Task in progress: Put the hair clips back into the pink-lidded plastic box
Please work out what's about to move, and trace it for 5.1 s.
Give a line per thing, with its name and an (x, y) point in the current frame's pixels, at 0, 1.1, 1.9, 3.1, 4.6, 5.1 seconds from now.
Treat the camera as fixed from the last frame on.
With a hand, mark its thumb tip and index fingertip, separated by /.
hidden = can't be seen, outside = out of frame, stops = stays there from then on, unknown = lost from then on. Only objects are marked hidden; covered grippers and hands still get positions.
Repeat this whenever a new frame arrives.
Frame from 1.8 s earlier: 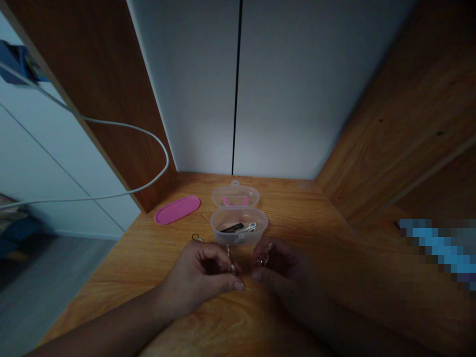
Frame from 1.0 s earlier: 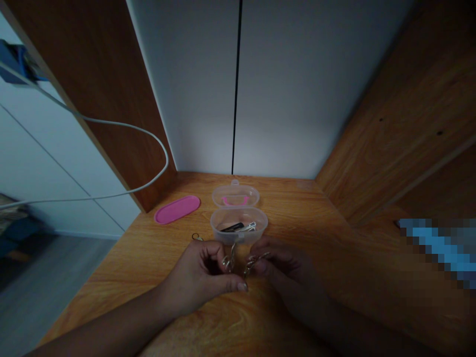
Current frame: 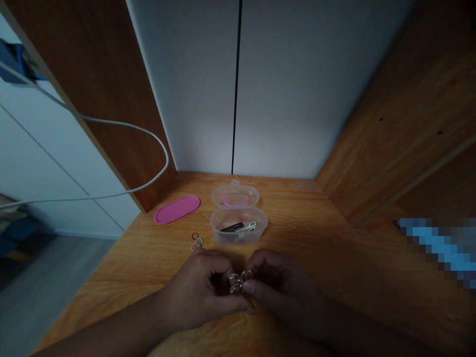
gold metal hair clip: (235, 284) (224, 228) hidden hidden hidden hidden
gold metal hair clip: (245, 278) (232, 225) hidden hidden hidden hidden
clear plastic box with hinged lid: (239, 222) (236, 231) (252, 222) (242, 229) (236, 232) (236, 233)
pink oval insert tray: (178, 209) (178, 209) (178, 209) (226, 210) (236, 230) (234, 228)
left hand: (250, 307)/(228, 299) (219, 231)/(223, 225) (208, 240)/(212, 217) (224, 263)/(244, 237) (212, 221)/(211, 221) (207, 218)/(205, 216)
right hand: (243, 286)/(247, 285) (256, 244)/(252, 242) (263, 236)/(265, 230) (259, 243)/(267, 215) (257, 245)/(250, 236) (258, 247)/(260, 227)

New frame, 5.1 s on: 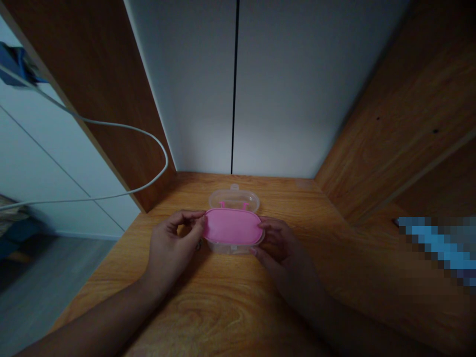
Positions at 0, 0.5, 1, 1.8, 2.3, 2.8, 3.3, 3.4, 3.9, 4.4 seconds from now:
pink oval insert tray: (233, 227) (238, 222) (246, 224) (249, 226) (248, 228) (243, 232) stops
left hand: (206, 218)/(205, 216) (218, 227)/(216, 215) (227, 243)/(222, 210) (230, 250)/(229, 215) (230, 250)/(228, 215) (230, 248)/(225, 209) (230, 248)/(227, 211) (230, 248)/(227, 211) (228, 247)/(230, 211) (228, 249)/(235, 215)
right hand: (257, 246)/(259, 227) (256, 243)/(249, 231) (267, 237)/(261, 219) (261, 241)/(270, 213) (260, 243)/(269, 214) (254, 244)/(258, 226) (256, 242)/(258, 229) (254, 244)/(256, 231) (254, 251)/(247, 231) (255, 261)/(244, 227)

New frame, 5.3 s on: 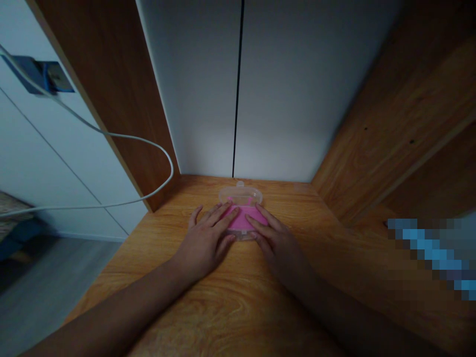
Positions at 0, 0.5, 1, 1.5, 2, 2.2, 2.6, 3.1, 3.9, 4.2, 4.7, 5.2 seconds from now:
small pale blue hair elastic: hidden (203, 242) (210, 236) (211, 236) (212, 237) (212, 237) (211, 237) (211, 237) (211, 237) (211, 237) (212, 238) (213, 245)
left hand: (232, 235)/(240, 210) (204, 228)/(199, 233) (209, 239)/(213, 236) (210, 231)/(212, 236) (211, 237)/(213, 232) (211, 238)/(212, 237) (209, 234)/(209, 238) (205, 223)/(202, 228) (199, 227)/(203, 228) (201, 227)/(205, 227) (207, 239)/(216, 234) (208, 245)/(210, 244)
right hand: (255, 231)/(245, 215) (256, 233)/(250, 214) (260, 234)/(256, 213) stops

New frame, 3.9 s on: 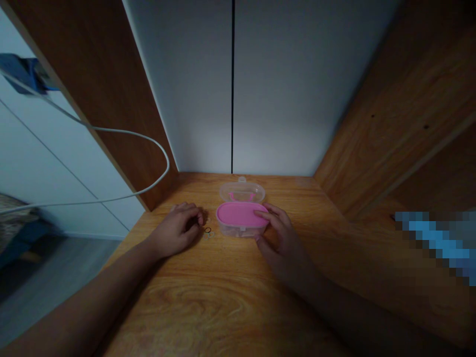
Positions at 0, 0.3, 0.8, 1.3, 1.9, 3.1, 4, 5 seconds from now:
small pale blue hair elastic: (209, 235) (209, 235) (210, 236) (211, 243) (234, 258) (242, 267) (242, 270) (252, 234)
left hand: (197, 226)/(201, 226) (199, 225)/(203, 225) (205, 238)/(214, 232) (206, 243)/(209, 243) (231, 265)/(237, 267) (238, 267)/(230, 266) (240, 272)/(235, 269) (229, 242)/(233, 215)
right hand: (260, 234)/(255, 213) (260, 234)/(255, 212) (260, 234)/(255, 213) (260, 233)/(255, 212) (260, 256)/(248, 246) (242, 267)/(239, 261) (240, 273)/(243, 265) (256, 236)/(256, 230)

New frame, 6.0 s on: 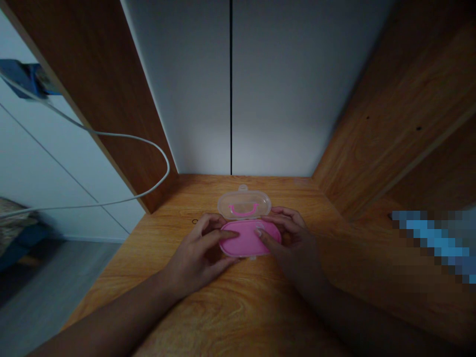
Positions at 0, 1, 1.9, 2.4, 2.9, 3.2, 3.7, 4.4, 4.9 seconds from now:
pink oval insert tray: (249, 238) (248, 231) (251, 224) stops
small pale blue hair elastic: (258, 231) (260, 218) stops
small yellow hair elastic: hidden hidden hidden hidden hidden hidden hidden (206, 217) (242, 269)
left hand: (237, 259)/(240, 236) (198, 223)/(201, 213) (202, 230)/(200, 231) (201, 225)/(200, 231) (200, 220)/(199, 226) (203, 217)/(206, 217) (206, 220)/(210, 218) (203, 218)/(205, 224) (236, 269)/(246, 271)
right hand: (259, 230)/(261, 220) (265, 232)/(262, 222) (258, 243)/(250, 237) (259, 242)/(254, 233) (259, 243)/(254, 234) (259, 243)/(254, 234) (258, 244)/(253, 234) (259, 245)/(253, 237) (244, 270)/(245, 261)

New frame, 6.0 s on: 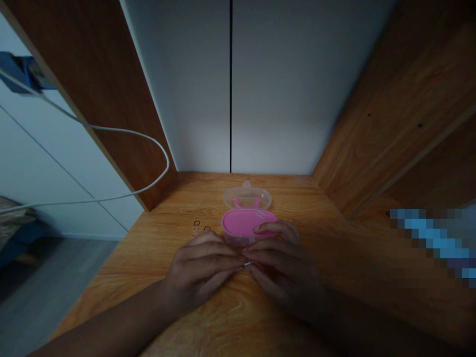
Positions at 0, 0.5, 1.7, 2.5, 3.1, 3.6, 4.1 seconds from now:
small yellow hair elastic: (246, 264) (245, 259) (237, 254) (233, 249) (238, 254) stops
small peach hair elastic: hidden hidden (249, 250) (250, 251) (241, 257) hidden hidden
left hand: (236, 271)/(248, 266) (236, 266)/(251, 259) (238, 260)/(241, 254) (232, 255)/(240, 246) (238, 259)/(244, 251) (236, 258)/(240, 258) (237, 260)/(239, 259)
right hand: (250, 257)/(246, 258) (250, 257)/(246, 258) (250, 250)/(252, 252) (254, 251)/(249, 248) (247, 252)/(248, 251) (233, 333)/(232, 322) outside

